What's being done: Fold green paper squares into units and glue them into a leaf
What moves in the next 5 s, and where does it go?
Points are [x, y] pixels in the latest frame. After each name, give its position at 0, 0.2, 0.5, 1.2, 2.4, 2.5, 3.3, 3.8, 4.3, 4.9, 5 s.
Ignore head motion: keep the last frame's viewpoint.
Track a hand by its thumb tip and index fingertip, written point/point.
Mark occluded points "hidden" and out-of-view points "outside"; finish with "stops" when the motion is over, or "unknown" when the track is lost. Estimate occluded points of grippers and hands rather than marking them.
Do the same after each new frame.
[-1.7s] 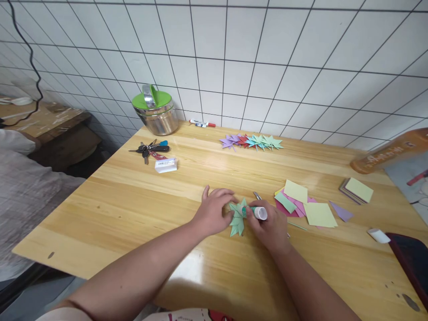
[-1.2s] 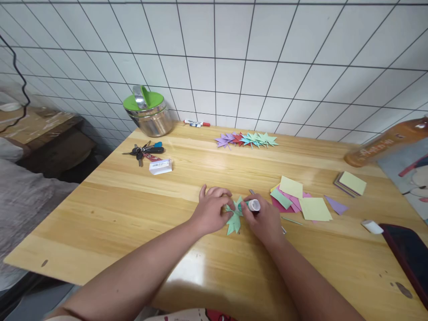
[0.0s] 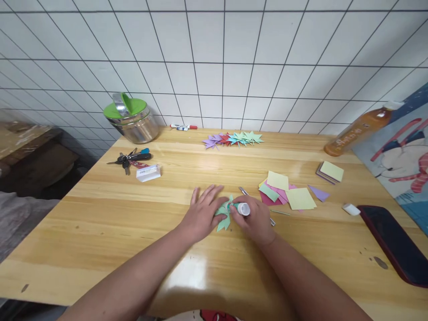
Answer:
glue stick: [241, 209] [248, 202] [240, 202] [248, 204] [248, 218] [248, 217] [249, 210] [247, 209] [238, 210] stops
left hand: [224, 214]/[229, 202] [225, 216]/[231, 206] [226, 216]/[229, 208] [226, 217]/[229, 209] [226, 216]/[232, 198] [226, 217]/[232, 204] [224, 217]/[231, 217] [226, 217]/[229, 210] [227, 217]/[232, 202] [226, 217]/[231, 198] [226, 217]/[230, 198]
right hand: [233, 205]/[235, 203] [239, 200]/[241, 200] [232, 201]/[237, 201] [241, 201]/[244, 203] [241, 215]/[244, 215] [240, 216]/[243, 216] [240, 208]/[244, 208] [237, 208]/[241, 208] [229, 209]/[232, 208] stops

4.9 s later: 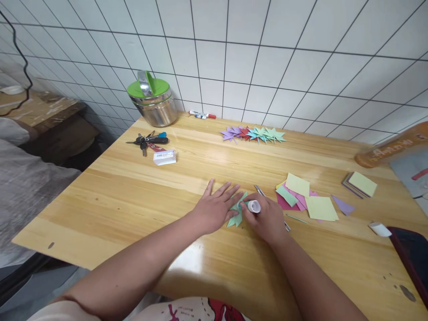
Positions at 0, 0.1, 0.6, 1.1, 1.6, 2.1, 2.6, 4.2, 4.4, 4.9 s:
glue stick: [251, 206] [251, 206] [254, 206] [254, 213] [250, 215] [258, 215] [251, 223] [329, 163] stops
thin green paper stem: [296, 218] [296, 218] [296, 218] [296, 218] [296, 218] [296, 218] [296, 218] [296, 218] [296, 218] [274, 217]
left hand: [239, 213]/[245, 194] [238, 213]/[244, 195] [238, 212]/[245, 194] [240, 222]/[245, 194] [239, 224]/[244, 194] [239, 224]/[244, 194] [240, 224]/[245, 194] [228, 189]/[231, 186] [228, 188]/[231, 188] [230, 209]/[236, 204]
right hand: [242, 204]/[245, 202] [243, 203]/[246, 202] [246, 204]/[248, 205] [244, 211]/[247, 209] [240, 214]/[242, 211] [248, 213]/[249, 212] [242, 220]/[243, 219] [328, 169]/[345, 162] [315, 203]/[313, 198] [280, 221]/[276, 223]

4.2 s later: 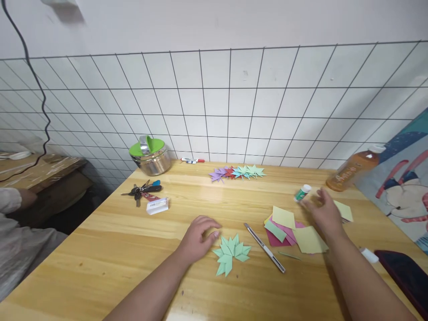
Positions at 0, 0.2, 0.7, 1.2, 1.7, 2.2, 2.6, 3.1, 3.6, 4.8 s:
green origami leaf: [230, 253] [230, 253] [233, 253] [231, 259] [231, 259] [232, 260] [231, 260] [228, 257] [233, 263] [233, 261]
thin green paper stem: [288, 256] [288, 256] [265, 258] [238, 260] [236, 258] [238, 263] [241, 268] [245, 277] stops
green paper strip: [275, 231] [275, 231] [275, 231] [275, 231] [275, 231] [275, 231] [275, 231] [275, 231] [273, 224] [233, 260]
left hand: [219, 231]/[223, 228] [219, 230]/[222, 230] [224, 255]/[229, 248] [225, 259]/[222, 257] [224, 249]/[224, 250] [234, 258]/[232, 252] [229, 250]/[228, 244] [219, 277]/[218, 252] [216, 263]/[228, 251] [225, 250]/[223, 255]
right hand: [305, 198]/[318, 190] [301, 235]/[300, 230] [273, 261]/[271, 264] [244, 262]/[241, 264] [242, 268]/[238, 270] [242, 270]/[237, 270] [243, 270]/[237, 270] [280, 244]/[278, 236] [281, 234]/[276, 231] [242, 255]/[240, 252]

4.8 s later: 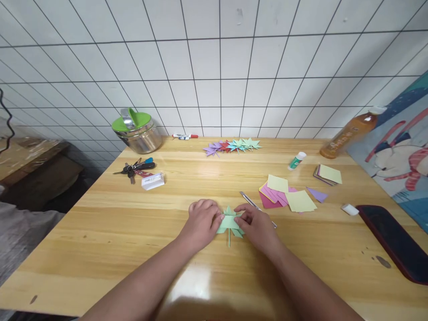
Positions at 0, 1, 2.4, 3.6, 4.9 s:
green origami leaf: [229, 223] [229, 222] [227, 220] [227, 222] [227, 202]
thin green paper stem: [229, 238] [229, 238] [230, 239] [235, 225] [234, 208]
left hand: [222, 215]/[220, 220] [223, 216]/[223, 214] [229, 255]/[234, 225] [200, 224]/[201, 202] [230, 207]/[223, 193]
right hand: [237, 218]/[235, 216] [238, 220]/[235, 222] [234, 243]/[228, 222] [252, 233]/[243, 230] [240, 213]/[239, 218]

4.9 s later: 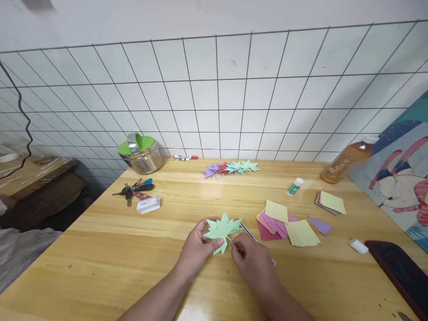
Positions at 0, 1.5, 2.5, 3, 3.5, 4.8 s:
green origami leaf: [222, 232] [225, 244] [224, 258] [222, 240] [217, 240] [257, 164]
thin green paper stem: [229, 239] [227, 249] [230, 245] [232, 242] [227, 247] hidden
left hand: [225, 239]/[218, 220] [227, 245]/[222, 227] [216, 254]/[220, 240] [212, 234]/[216, 218] [220, 238]/[211, 215] [221, 234]/[224, 222]
right hand: [236, 245]/[235, 251] [228, 250]/[229, 238] [235, 251]/[233, 259] [235, 241]/[236, 248] [232, 248]/[229, 249] [262, 172]/[263, 173]

